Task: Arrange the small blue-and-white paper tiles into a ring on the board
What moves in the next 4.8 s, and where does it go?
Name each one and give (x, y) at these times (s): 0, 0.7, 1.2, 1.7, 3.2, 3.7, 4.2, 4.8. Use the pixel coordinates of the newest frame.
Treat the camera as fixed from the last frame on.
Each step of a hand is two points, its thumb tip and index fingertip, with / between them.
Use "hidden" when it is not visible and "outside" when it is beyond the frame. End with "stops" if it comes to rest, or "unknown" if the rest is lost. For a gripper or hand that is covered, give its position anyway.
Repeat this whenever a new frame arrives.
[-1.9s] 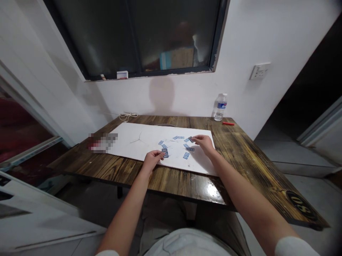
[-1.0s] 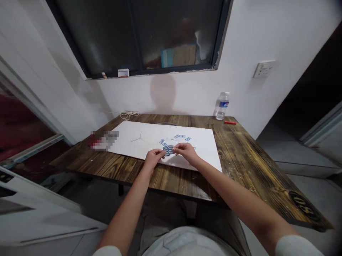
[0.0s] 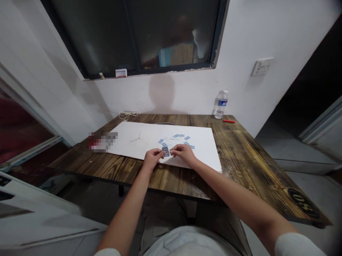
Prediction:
right hand: (169, 151)/(171, 152) (187, 146)/(187, 143) (188, 145)/(187, 145) (190, 146)/(189, 147) (191, 143)/(188, 142) (189, 145)/(188, 146) (189, 143)/(189, 143) (188, 146)/(189, 146)

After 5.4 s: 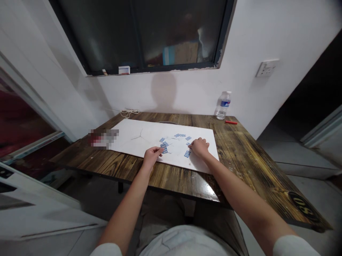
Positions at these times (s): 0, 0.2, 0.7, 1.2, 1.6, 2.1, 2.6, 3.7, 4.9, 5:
blue-and-white paper tile: (190, 146) (189, 146) (188, 143) (186, 135) (178, 135) (168, 149) (168, 151) hidden hidden hidden
right hand: (190, 145)/(192, 146) (190, 145)/(191, 147) (191, 146)/(191, 144) (186, 137)/(187, 138) (180, 136)/(180, 138) (170, 151)/(170, 152) (170, 151)/(169, 155) (193, 149)/(196, 148) stops

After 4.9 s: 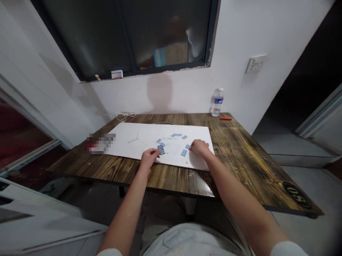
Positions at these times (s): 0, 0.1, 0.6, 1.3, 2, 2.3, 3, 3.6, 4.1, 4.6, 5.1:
blue-and-white paper tile: (188, 146) (188, 146) (185, 144) (166, 148) (164, 150) hidden hidden hidden hidden hidden hidden
blue-and-white paper tile: (184, 152) (184, 152) (184, 152) (184, 152) (184, 152) (184, 152) (184, 153) (182, 151) (170, 150) (167, 152) hidden
right hand: (190, 149)/(192, 147) (190, 149)/(191, 146) (187, 145)/(189, 144) (168, 149)/(171, 150) (165, 153)/(170, 155) (175, 142)/(178, 145) (183, 155)/(186, 150) (184, 151)/(183, 150) (170, 149)/(170, 147) (167, 152)/(170, 149) (172, 145)/(172, 145)

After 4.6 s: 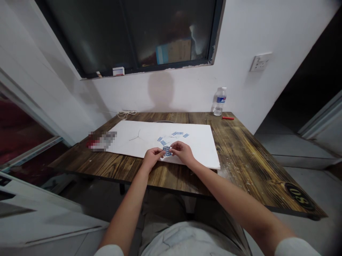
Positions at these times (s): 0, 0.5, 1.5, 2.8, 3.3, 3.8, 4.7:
stack of blue-and-white paper tiles: (166, 151) (165, 150) (162, 148) (167, 153) (159, 147) (160, 147) (164, 149)
left hand: (166, 152)/(164, 154) (165, 150)/(163, 152) (162, 147)/(160, 149) (168, 153)/(165, 156) (159, 146)/(158, 148) (160, 146)/(159, 149) (164, 149)/(163, 152)
right hand: (168, 150)/(171, 148) (173, 143)/(173, 144) (177, 150)/(177, 153) (169, 149)/(171, 151) (173, 148)/(171, 143) (171, 155)/(170, 151) (171, 150)/(170, 150)

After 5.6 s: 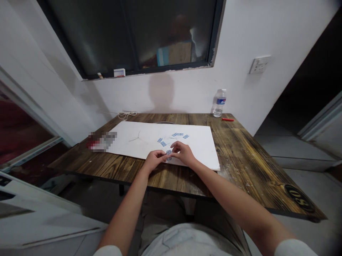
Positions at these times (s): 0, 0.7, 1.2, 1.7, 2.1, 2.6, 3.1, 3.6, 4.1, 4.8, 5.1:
stack of blue-and-white paper tiles: (169, 155) (167, 153) (161, 149) (163, 149) (165, 147) (169, 140) (167, 140) stops
left hand: (169, 156)/(167, 158) (167, 153)/(166, 155) (162, 148)/(160, 150) (163, 149)/(163, 151) (165, 147)/(164, 150) (170, 139)/(168, 141) (168, 139)/(167, 142) (167, 138)/(166, 141) stops
right hand: (168, 155)/(172, 148) (179, 139)/(178, 142) (181, 147)/(179, 145) (181, 148)/(179, 146) (180, 147)/(179, 148) (179, 147)/(178, 144) (180, 147)/(179, 147) (179, 147)/(178, 146) stops

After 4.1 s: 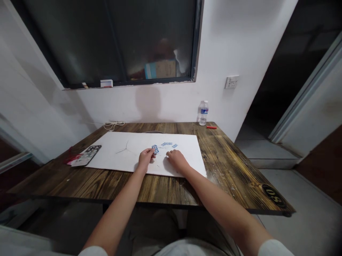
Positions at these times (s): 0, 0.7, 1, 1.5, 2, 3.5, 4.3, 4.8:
stack of blue-and-white paper tiles: (155, 150) (155, 149) (155, 149) (156, 150) (163, 154) (153, 150) stops
left hand: (156, 149)/(155, 151) (156, 148)/(154, 151) (156, 148)/(154, 151) (157, 149)/(155, 152) (163, 153)/(161, 156) (154, 148)/(152, 150) stops
right hand: (170, 157)/(169, 157) (169, 158)/(167, 158) (169, 158)/(167, 157) (170, 151)/(166, 149) (165, 152)/(167, 154) (173, 142)/(172, 143) (170, 146)/(171, 145) (170, 146)/(170, 145)

